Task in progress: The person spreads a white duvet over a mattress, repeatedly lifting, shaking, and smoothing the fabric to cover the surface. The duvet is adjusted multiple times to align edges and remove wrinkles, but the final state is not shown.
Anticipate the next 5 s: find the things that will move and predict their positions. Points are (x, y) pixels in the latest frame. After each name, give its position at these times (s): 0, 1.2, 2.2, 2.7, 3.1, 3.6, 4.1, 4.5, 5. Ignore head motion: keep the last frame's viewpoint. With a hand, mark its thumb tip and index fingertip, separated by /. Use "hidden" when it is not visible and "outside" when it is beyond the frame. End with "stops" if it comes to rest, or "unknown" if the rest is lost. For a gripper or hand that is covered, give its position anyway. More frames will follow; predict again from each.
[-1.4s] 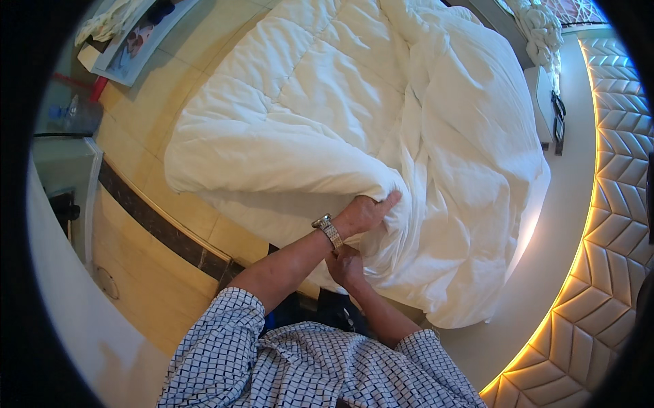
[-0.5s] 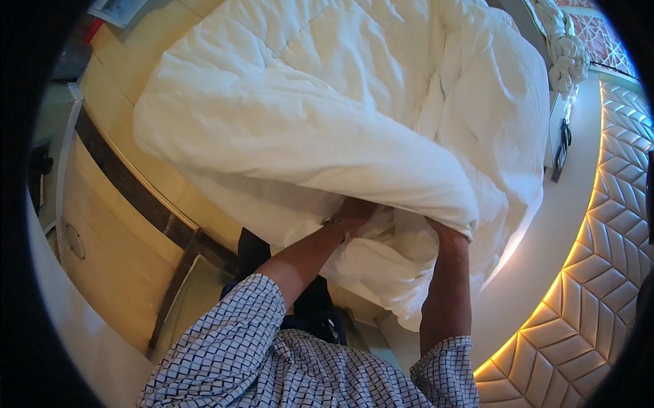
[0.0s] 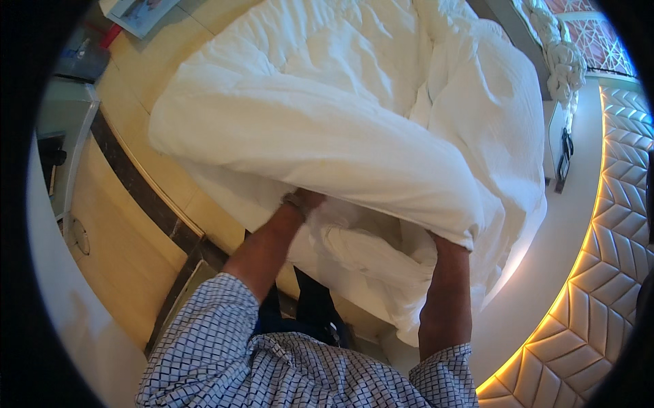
white quilted duvet: (312, 107) (291, 85) stops
white duvet cover with blue stripe: (480, 163) (433, 177) (462, 213) (496, 232) (477, 184) (480, 166) (502, 177) (493, 177) (473, 188)
left hand: (328, 182)/(333, 163) (164, 189)/(174, 180) (159, 231)/(162, 235) (178, 209)/(195, 204) (181, 170)/(190, 152) (207, 184)/(216, 176) (201, 186)/(202, 186) (200, 189)/(193, 202) (152, 209)/(146, 209)
right hand: (419, 210)/(444, 182) (285, 312)/(289, 314) (300, 307)/(303, 301) (222, 252)/(221, 237) (233, 216)/(225, 220) (239, 208)/(227, 213) (213, 197)/(227, 185) (186, 215)/(194, 214) (128, 219)/(131, 221)

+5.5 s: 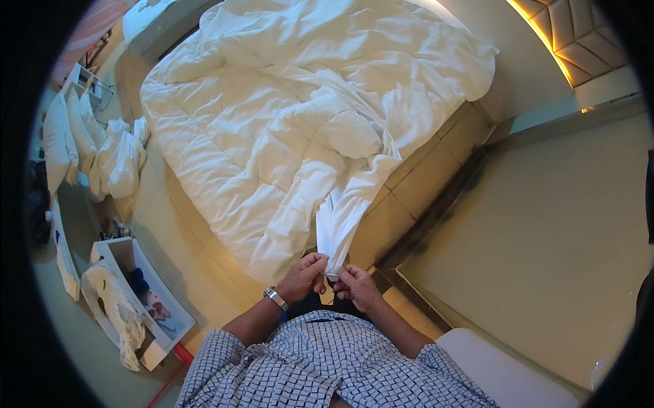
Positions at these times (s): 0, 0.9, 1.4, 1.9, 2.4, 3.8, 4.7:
white quilted duvet: (261, 153) (265, 167) (261, 159) (209, 154) (225, 145) (239, 143) (241, 152)
white duvet cover with blue stripe: (368, 71) (331, 89) (324, 84) (351, 50) (353, 51) (331, 79) (323, 96)
left hand: (323, 259)/(328, 264) (247, 260)/(247, 271) (241, 260)/(253, 258) (117, 279)/(96, 220) (127, 180)/(144, 168) (217, 205)/(223, 201) (244, 234)/(244, 224)
right hand: (340, 269)/(336, 270) (329, 275)/(328, 274) (323, 273)/(321, 272) (320, 255)/(320, 254) (249, 306)/(253, 308) (266, 252)/(272, 255) (253, 263)/(260, 256)

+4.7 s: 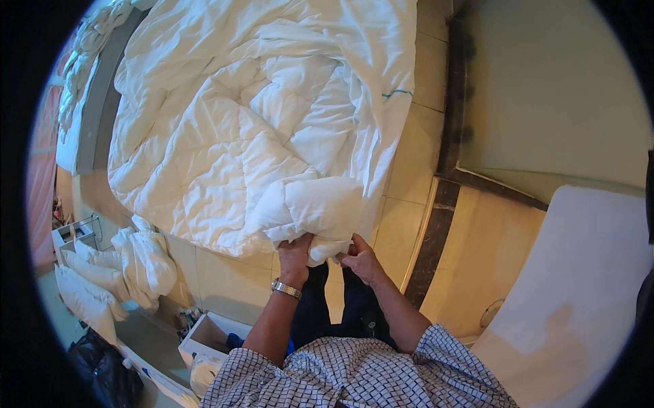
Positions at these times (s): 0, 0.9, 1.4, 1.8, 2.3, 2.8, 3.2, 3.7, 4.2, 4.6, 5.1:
white quilted duvet: (245, 158) (248, 160) (254, 166) (255, 160) (257, 147) (245, 136) (243, 150) (157, 165) (169, 160) (156, 169) (152, 172)
white duvet cover with blue stripe: (291, 41) (298, 32) (298, 30) (306, 6) outside outside outside (282, 24) (290, 7) (287, 1) outside
left hand: (310, 231)/(302, 221) (348, 248)/(348, 239) (352, 262)/(357, 255) (363, 265)/(368, 255) (333, 208)/(334, 205) (368, 79)/(362, 90) (280, 29)/(276, 39) (233, 159)/(241, 155) (335, 144)/(340, 143) (324, 110)/(331, 110) (324, 78)/(336, 78)
right hand: (339, 252)/(341, 240) (355, 257)/(356, 254) (360, 263)/(360, 259) (363, 253)/(353, 253) (372, 255)/(377, 243) (362, 274)/(368, 265) (368, 265)/(376, 256) (363, 275)/(366, 264) (358, 288)/(358, 274) (365, 288)/(365, 271) (341, 283)/(345, 264)

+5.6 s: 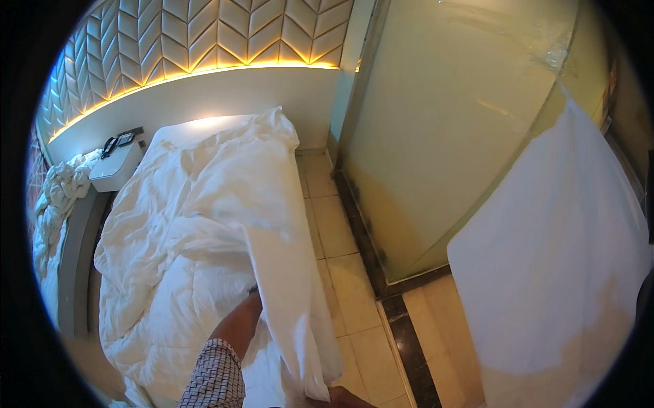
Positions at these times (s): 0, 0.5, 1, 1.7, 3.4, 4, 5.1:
white quilted duvet: (189, 311) (200, 346) (170, 356) (165, 353) (204, 352) (121, 355) hidden
white duvet cover with blue stripe: (225, 209) (234, 233) (228, 268) (220, 274) (191, 282) (190, 285) (100, 251)
left hand: (272, 259)/(278, 258) (271, 310)/(284, 307) (219, 354)/(223, 347) (226, 358)/(229, 355) (123, 263)/(126, 250) (164, 399)/(175, 407) (265, 295)/(252, 269)
right hand: (307, 403)/(307, 391) outside outside (337, 398)/(337, 393) (402, 389)/(396, 387) (280, 220)/(272, 219) (77, 67)/(78, 82)

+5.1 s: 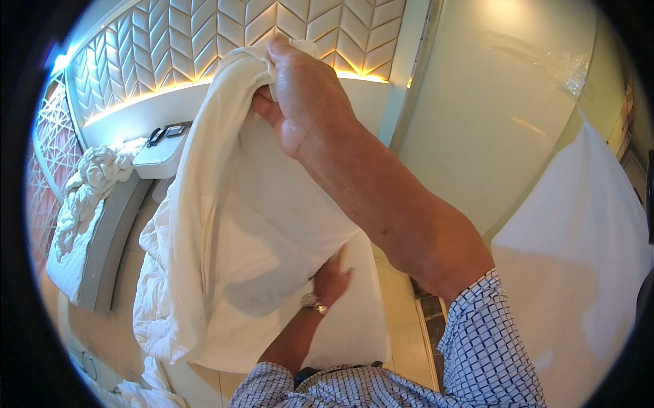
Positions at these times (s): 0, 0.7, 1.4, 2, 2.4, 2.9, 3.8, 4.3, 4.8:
white quilted duvet: (169, 286) (165, 292) (240, 305) (234, 267) (213, 310) (221, 321) (224, 342) (223, 347) (225, 349)
white duvet cover with blue stripe: (266, 204) (236, 201) (281, 214) (267, 194) (257, 220) (263, 233) (304, 265) (307, 290) (312, 297)
left hand: (354, 271)/(346, 248) (261, 256)/(249, 242) (210, 278)/(204, 275) (235, 316)/(230, 313) (210, 356)/(206, 354) (263, 386)/(260, 374) outside/(304, 407) (319, 381)/(317, 379) (306, 340)/(311, 333)
right hand: (280, 38)/(261, 51) (201, 55)/(196, 65) (405, 181)/(379, 178) (500, 230)/(483, 215) (404, 288)/(395, 284) (428, 298)/(418, 295) (428, 356)/(419, 357) (431, 379)/(425, 386) (438, 386)/(430, 392)

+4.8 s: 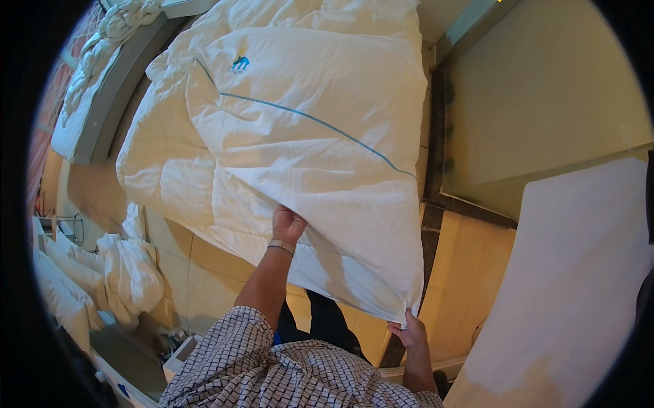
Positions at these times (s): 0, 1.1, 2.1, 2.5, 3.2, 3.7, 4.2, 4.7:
white quilted duvet: (189, 189) (173, 173) (197, 172) (203, 172) (180, 167) (188, 154) stops
white duvet cover with blue stripe: (312, 143) (306, 141) (307, 132) (309, 126) (295, 120) (283, 78) stops
left hand: (288, 194)/(296, 187) (290, 258)/(287, 235) (313, 293)/(323, 281) (309, 291)/(319, 282) (284, 301)/(282, 298) (217, 281)/(220, 277) (145, 273)/(147, 270) (101, 248)/(103, 247)
right hand: (408, 308)/(397, 310) (398, 309)/(390, 312) (387, 309)/(392, 315) (391, 308)/(396, 307) (380, 305)/(388, 302) (309, 242)/(315, 237) (181, 212)/(187, 208) (170, 188)/(177, 188)

